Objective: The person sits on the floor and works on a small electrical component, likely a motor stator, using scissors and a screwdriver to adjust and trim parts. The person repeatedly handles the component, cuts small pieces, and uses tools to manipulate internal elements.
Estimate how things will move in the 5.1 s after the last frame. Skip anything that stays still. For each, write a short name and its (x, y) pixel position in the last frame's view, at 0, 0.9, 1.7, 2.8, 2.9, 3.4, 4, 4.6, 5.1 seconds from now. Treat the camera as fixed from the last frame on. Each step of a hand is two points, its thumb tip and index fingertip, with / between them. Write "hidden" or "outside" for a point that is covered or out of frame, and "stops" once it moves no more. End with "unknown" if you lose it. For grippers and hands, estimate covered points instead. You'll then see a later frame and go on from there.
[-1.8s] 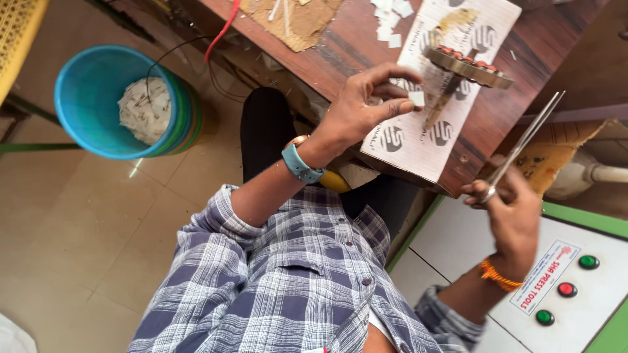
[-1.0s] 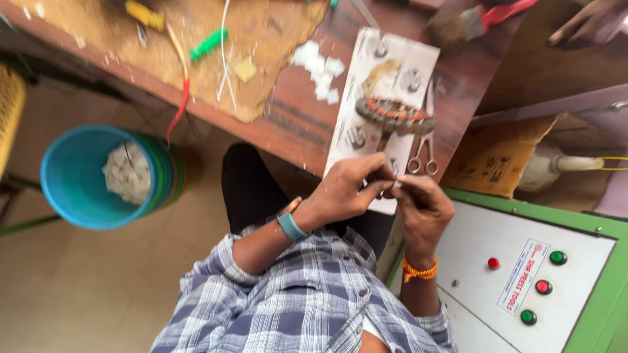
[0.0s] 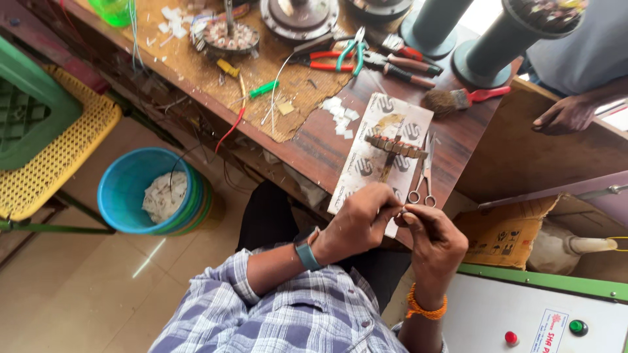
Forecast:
small white insulation paper piece: (402, 211) (397, 195) (302, 173) (331, 186) (330, 182) (337, 179) (344, 177) (332, 201) (332, 196)
left hand: (397, 211)/(395, 205) (386, 193)/(387, 186) (294, 175)/(296, 169) (328, 190)/(329, 190) (328, 188)/(329, 188) (335, 184)/(331, 184) (336, 178)/(335, 172) (327, 206)/(331, 189) (329, 196)/(328, 189)
right hand: (407, 213)/(410, 206) (405, 200)/(403, 189) (299, 180)/(303, 166) (336, 192)/(337, 185) (335, 190)/(338, 183) (341, 181)/(345, 175) (345, 178)/(350, 173) (340, 200)/(342, 201) (339, 199)/(337, 199)

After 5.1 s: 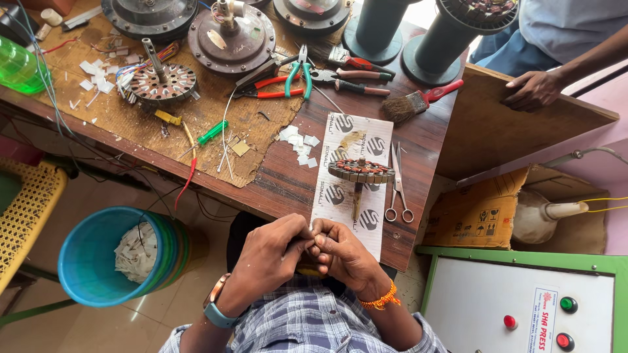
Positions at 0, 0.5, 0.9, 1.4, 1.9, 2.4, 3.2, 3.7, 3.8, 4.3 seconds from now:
small white insulation paper piece: (312, 238) (336, 227) (353, 218) (374, 208) (368, 199) (370, 193) (377, 191) (367, 188) stops
left hand: (309, 242)/(306, 235) (338, 209)/(359, 169) (355, 188)/(366, 159) (365, 189)/(363, 169) (363, 189)/(368, 150) (363, 184)/(363, 171) (364, 183)/(368, 173) (365, 182)/(367, 172) (366, 184)/(367, 172) (356, 190)/(366, 164)
right hand: (319, 237)/(319, 236) (366, 230)/(371, 230) (361, 227)/(364, 227) (375, 204)/(380, 205) (369, 197)/(375, 199) (373, 193)/(378, 193) (379, 189)/(385, 189) (371, 186)/(372, 185) stops

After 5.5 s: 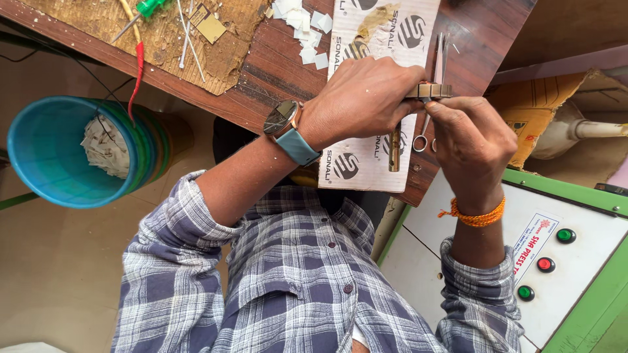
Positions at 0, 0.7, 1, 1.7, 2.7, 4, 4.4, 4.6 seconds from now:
copper-wound stator with shaft: (414, 92) (410, 90) (400, 94) (393, 107) (392, 113) (397, 109) stops
left hand: (419, 104)/(406, 89) (407, 103)/(403, 90) (398, 115)/(396, 97) (400, 131)/(407, 85) (394, 132)/(392, 97) (389, 139)/(395, 102) (391, 133)/(401, 98) (391, 133)/(395, 107)
right hand: (434, 107)/(434, 104) (421, 111)/(423, 102) (419, 110)/(412, 107) (409, 123)/(420, 90) (389, 128)/(410, 100) (395, 128)/(423, 89) (402, 124)/(425, 92) (402, 123)/(428, 92)

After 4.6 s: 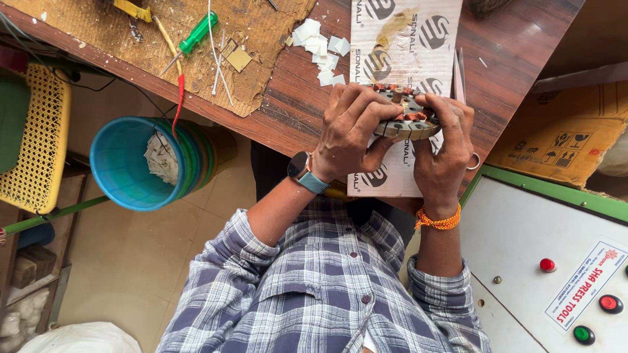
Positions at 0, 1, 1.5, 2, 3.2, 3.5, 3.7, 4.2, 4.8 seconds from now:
steel scissors: (460, 90) (460, 90) (455, 113) (455, 114) (456, 97) stops
copper-wound stator with shaft: (403, 115) (402, 107) (404, 109) (404, 113) (406, 117) (462, 80) (467, 84) (438, 61) (417, 92)
left hand: (398, 134)/(396, 109) (408, 129)/(411, 97) (401, 143)/(419, 91) (398, 143)/(421, 101) (377, 141)/(364, 90) (441, 125)/(455, 63) (441, 138)/(460, 90) (434, 113)/(413, 24) (380, 96)/(331, 6)
right hand: (410, 125)/(428, 95) (452, 148)/(456, 140) (450, 145)/(452, 140) (459, 141)/(460, 138) (411, 130)/(424, 106) (415, 129)/(479, 84) (453, 134)/(488, 87) (467, 159)/(513, 76) (445, 143)/(445, 132)

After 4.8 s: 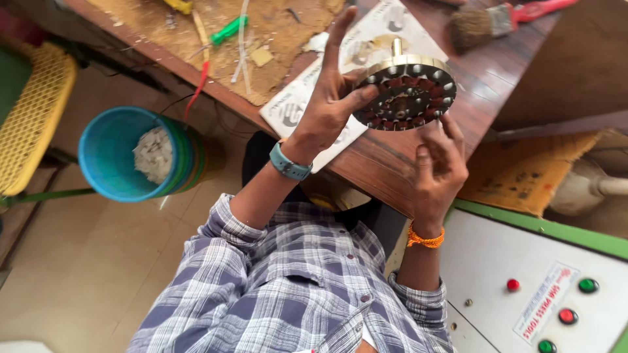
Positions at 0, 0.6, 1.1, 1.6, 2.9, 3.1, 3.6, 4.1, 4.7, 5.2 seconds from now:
copper-wound stator with shaft: (404, 93) (306, 99) (396, 119) (391, 133) (395, 139) (395, 137) (402, 143) (390, 136) (376, 139) (384, 135)
white printed cardboard sheet: (348, 86) (370, 85) (363, 105) stops
green-handled screwdriver: (219, 37) (219, 37) (219, 37) (219, 37) (219, 37) (219, 37) (219, 37) (204, 34) (403, 131) (472, 139)
left hand: (374, 94)/(342, 18) (274, 115)/(222, 43) (374, 130)/(362, 65) (385, 151)/(391, 116) (394, 148)/(403, 130) (396, 147)/(403, 132) (403, 162)/(414, 125) (208, 40)/(202, 39) (401, 140)/(404, 122) (391, 150)/(398, 105)
right hand: (423, 146)/(423, 136) (359, 159)/(350, 138) (411, 150)/(422, 129) (393, 160)/(406, 142) (410, 148)/(406, 152) (409, 151)/(405, 150) (410, 152)/(417, 153) (404, 159)/(411, 149) (400, 170)/(439, 144) (494, 150)/(486, 129)

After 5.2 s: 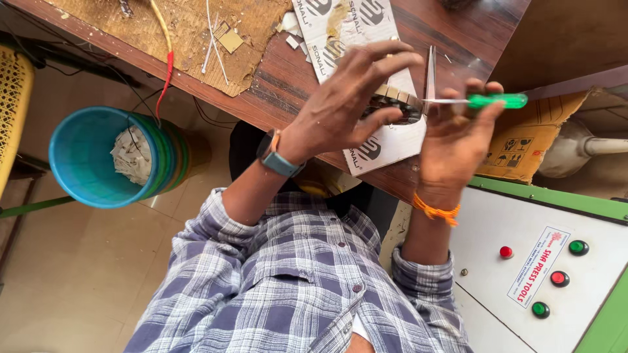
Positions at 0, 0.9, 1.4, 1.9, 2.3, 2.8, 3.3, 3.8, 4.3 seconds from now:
green-handled screwdriver: (479, 101) (443, 136) (439, 138) (430, 127) (452, 148) (452, 122) (457, 127) (458, 131) (439, 126)
left hand: (394, 119)/(403, 66) (374, 117)/(390, 74) (376, 115)/(392, 66) (381, 119)/(394, 72) (382, 119)/(397, 85) (383, 120)/(397, 88) (384, 127)/(395, 93) (383, 130)/(396, 92) (386, 123)/(401, 88)
right hand: (503, 112)/(493, 90) (432, 142)/(459, 130) (429, 140)/(453, 128) (411, 122)/(431, 119) (436, 140)/(454, 131) (443, 124)/(464, 114) (448, 124)/(465, 117) (437, 123)/(464, 111) (419, 128)/(426, 119)

